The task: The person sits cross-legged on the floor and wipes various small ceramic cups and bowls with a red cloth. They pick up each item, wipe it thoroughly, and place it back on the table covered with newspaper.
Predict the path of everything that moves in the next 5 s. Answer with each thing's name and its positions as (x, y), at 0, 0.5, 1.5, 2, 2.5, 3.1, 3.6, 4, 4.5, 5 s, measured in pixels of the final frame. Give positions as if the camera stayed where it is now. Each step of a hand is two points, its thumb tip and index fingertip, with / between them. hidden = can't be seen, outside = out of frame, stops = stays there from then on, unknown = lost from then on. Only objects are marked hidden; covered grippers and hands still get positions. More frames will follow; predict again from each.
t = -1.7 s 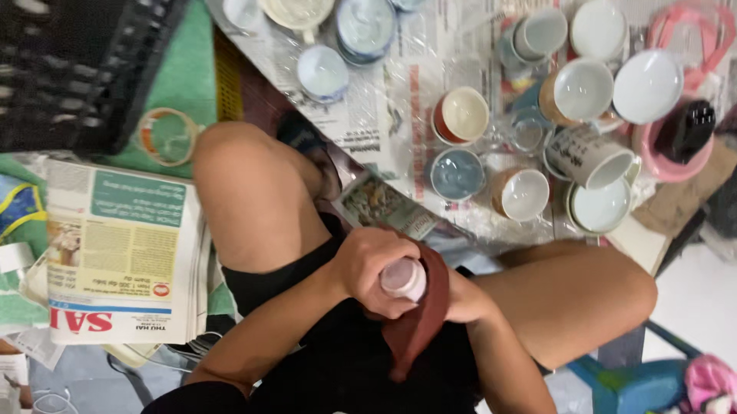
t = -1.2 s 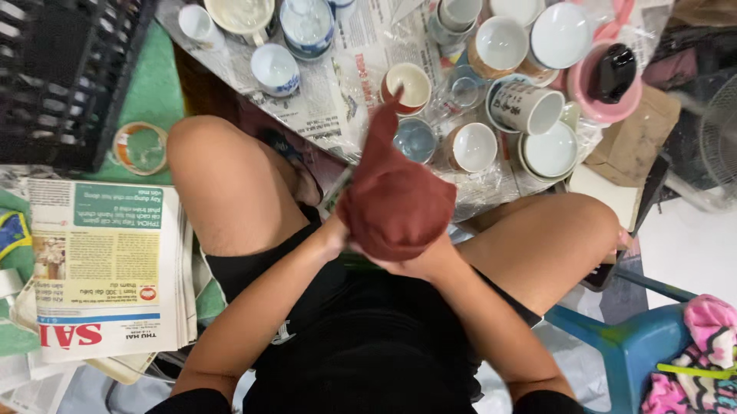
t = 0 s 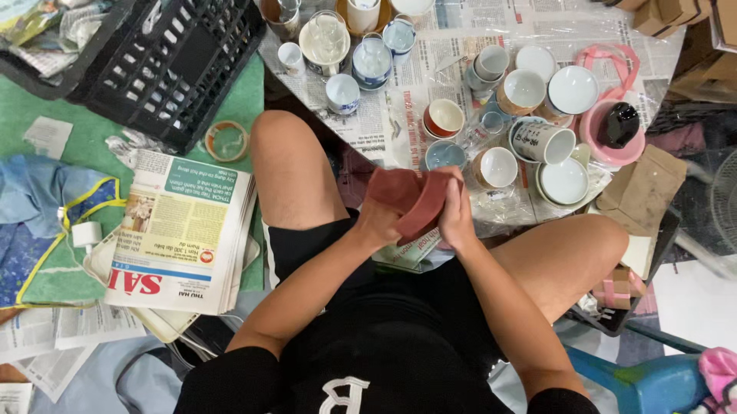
dark red cloth: (412, 199) (407, 200) (426, 206) (426, 184) (426, 201) (427, 191) (439, 188) (435, 191) (427, 187) (429, 188)
small pink cup: hidden hidden (416, 213) (409, 199) (403, 186) (409, 186) (414, 186) (419, 180) hidden hidden
left hand: (423, 210)/(424, 189) (417, 212)/(420, 183) (429, 226)/(428, 184) (407, 182)/(417, 171) (411, 196)/(411, 176) (411, 196)/(415, 166) (421, 209)/(415, 172) (425, 208)/(419, 166) (410, 187)/(423, 169) (408, 194)/(423, 170)
right hand: (448, 180)/(431, 173) (421, 200)/(430, 181) (450, 176)/(428, 180) (431, 193)/(445, 171) (429, 198)/(427, 193) (442, 189)/(437, 187) (440, 188)/(437, 181) (450, 181)/(440, 181) stops

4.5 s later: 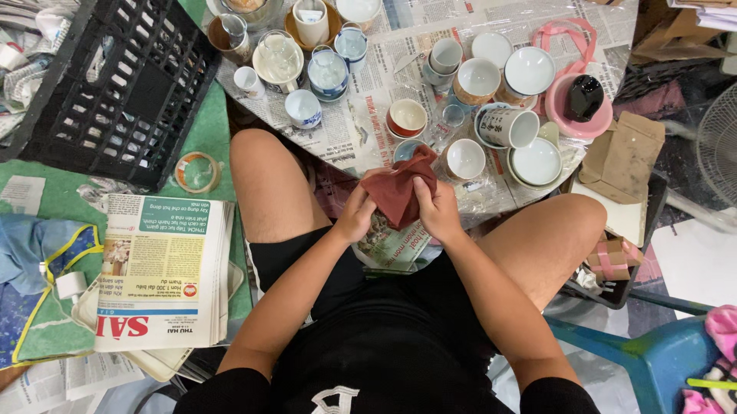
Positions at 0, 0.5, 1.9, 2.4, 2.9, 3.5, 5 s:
dark red cloth: (400, 189) (401, 189) (386, 200) (388, 196) (411, 198) (400, 189) (420, 184)
left hand: (377, 190)/(391, 172) (375, 198)/(391, 173) (372, 184)/(395, 181) (385, 197)/(397, 188) (403, 222)/(398, 188) (375, 180)/(390, 181) (397, 220)/(392, 181)
right hand: (417, 181)/(410, 183) (416, 181)/(410, 183) (388, 232)/(397, 177) (402, 199)/(399, 181) (419, 173)/(411, 166) (408, 198)/(415, 168) (431, 185)/(430, 160)

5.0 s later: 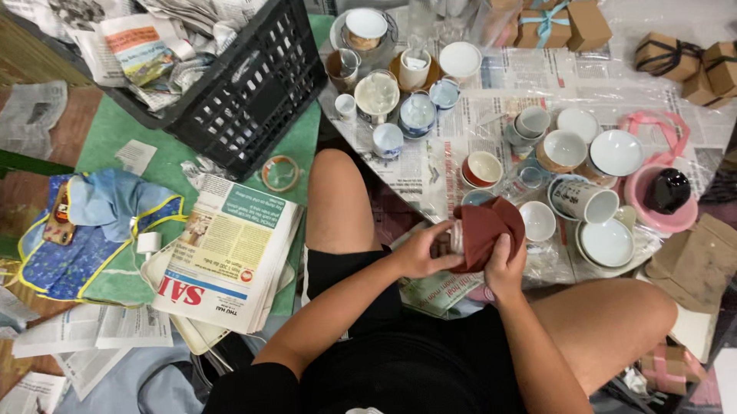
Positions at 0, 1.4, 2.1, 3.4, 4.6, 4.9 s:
dark red cloth: (487, 232) (468, 245) (463, 249) (478, 249) (469, 242) (474, 248)
left hand: (456, 260)/(457, 224) (452, 255)/(448, 220) (431, 223)/(441, 229) (453, 261)/(456, 227) (453, 247)/(453, 226) (460, 265)/(458, 225)
right hand: (499, 236)/(502, 212) (486, 226)/(482, 210) (448, 260)/(472, 225) (487, 242)/(489, 221) (483, 239)/(483, 224) (493, 230)/(484, 220)

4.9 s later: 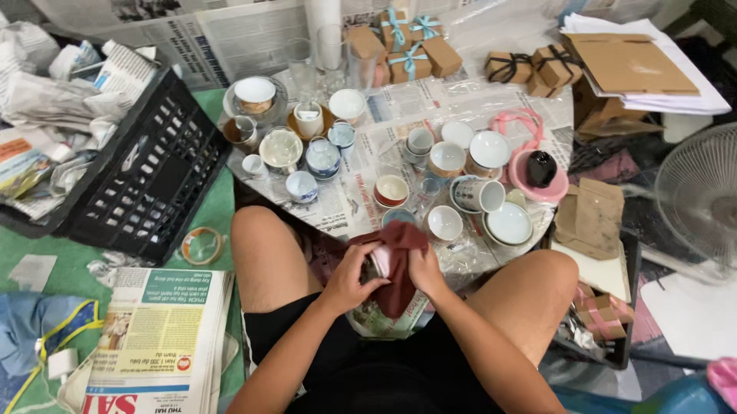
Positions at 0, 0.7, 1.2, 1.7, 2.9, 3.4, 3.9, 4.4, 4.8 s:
dark red cloth: (400, 262) (414, 255) (388, 269) (379, 265) (385, 252) (405, 245) (430, 248) (435, 241) (342, 253)
small pink cup: (381, 260) (297, 201) (288, 170) (289, 175) stops
red bowl with cream interior: (391, 190) (391, 190) (391, 190) (391, 190) (391, 190) (387, 182) (349, 191) (369, 254) hidden
left hand: (386, 283)/(374, 246) (309, 215)/(299, 188) (304, 176)/(282, 158) (300, 181)/(280, 163) (330, 196)/(324, 172) (392, 197)/(378, 166) (348, 205)/(348, 171) (344, 241)/(369, 239) (353, 246)/(364, 229)
right hand: (411, 241)/(401, 233) (441, 255)/(437, 245) (407, 258)/(389, 254) (396, 256)/(376, 253) (405, 249)/(385, 244) (418, 241)/(400, 236) (455, 240)/(427, 230) (470, 236)/(450, 217) (366, 286)/(361, 251)

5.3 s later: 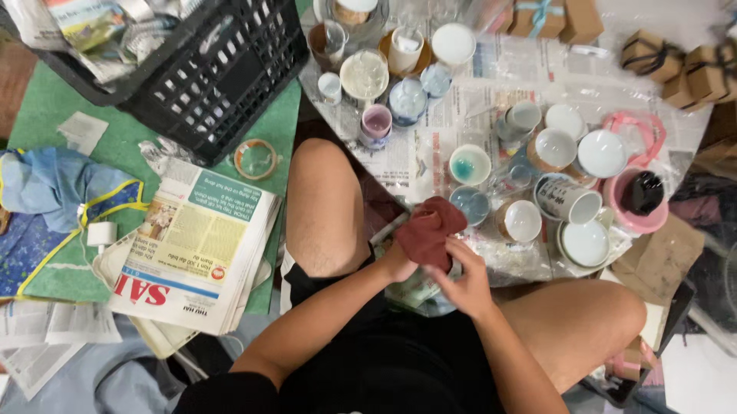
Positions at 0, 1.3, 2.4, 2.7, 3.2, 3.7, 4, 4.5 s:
dark red cloth: (430, 232) (448, 241) (451, 255) (464, 235) (441, 242) (453, 260) (499, 228) (522, 212)
red bowl with cream interior: hidden hidden (463, 241) (466, 238) (447, 245) (459, 251) (457, 224) (409, 213)
left hand: (442, 233)/(453, 218) (437, 243)/(451, 222) (443, 266)/(453, 210) (440, 252)/(452, 213) (445, 248)/(451, 213) (455, 272)/(472, 229) (439, 227)/(443, 191) (379, 195)/(415, 193)
right hand: (434, 274)/(439, 247) (437, 264)/(434, 247) (464, 253)/(452, 224) (450, 257)/(453, 238) (422, 270)/(422, 245) (469, 240)/(456, 221) (511, 233)/(519, 211) (552, 253)/(554, 200)

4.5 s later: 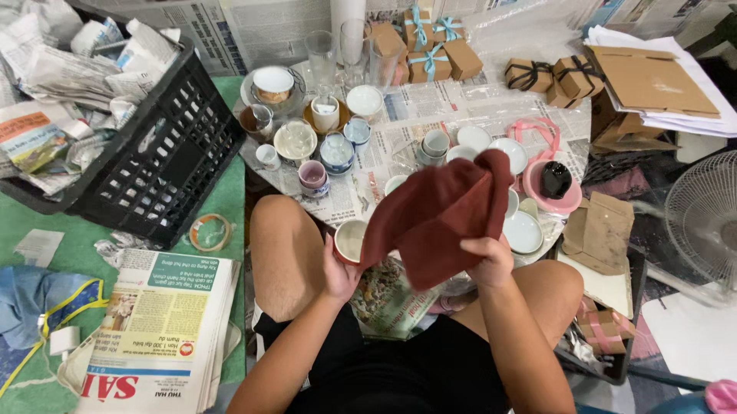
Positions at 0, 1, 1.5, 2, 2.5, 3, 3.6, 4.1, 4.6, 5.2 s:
dark red cloth: (441, 216) (384, 276) (410, 266) (410, 269) (411, 274) (429, 280) (404, 296) (428, 284) (407, 249) (407, 257)
red bowl with cream interior: (351, 243) (378, 250) (395, 255) (390, 262) (397, 262) (409, 272) (405, 269) (401, 268) (381, 253) (383, 256)
left hand: (327, 235)/(360, 225) (402, 288)/(406, 252) (406, 291)/(407, 247) (400, 275)/(397, 254) (404, 273)/(395, 251) (414, 296)/(414, 247) (399, 265)/(408, 264) (408, 275)/(398, 232) (385, 253)/(388, 242) (371, 249)/(386, 239)
right hand: (473, 244)/(465, 199) (399, 275)/(394, 278) (415, 244)/(403, 244) (400, 287)/(394, 268) (403, 280)/(394, 267) (428, 257)/(415, 250) (405, 312)/(394, 298) (427, 274)/(413, 264) (408, 279)/(400, 268) (415, 254)/(410, 246)

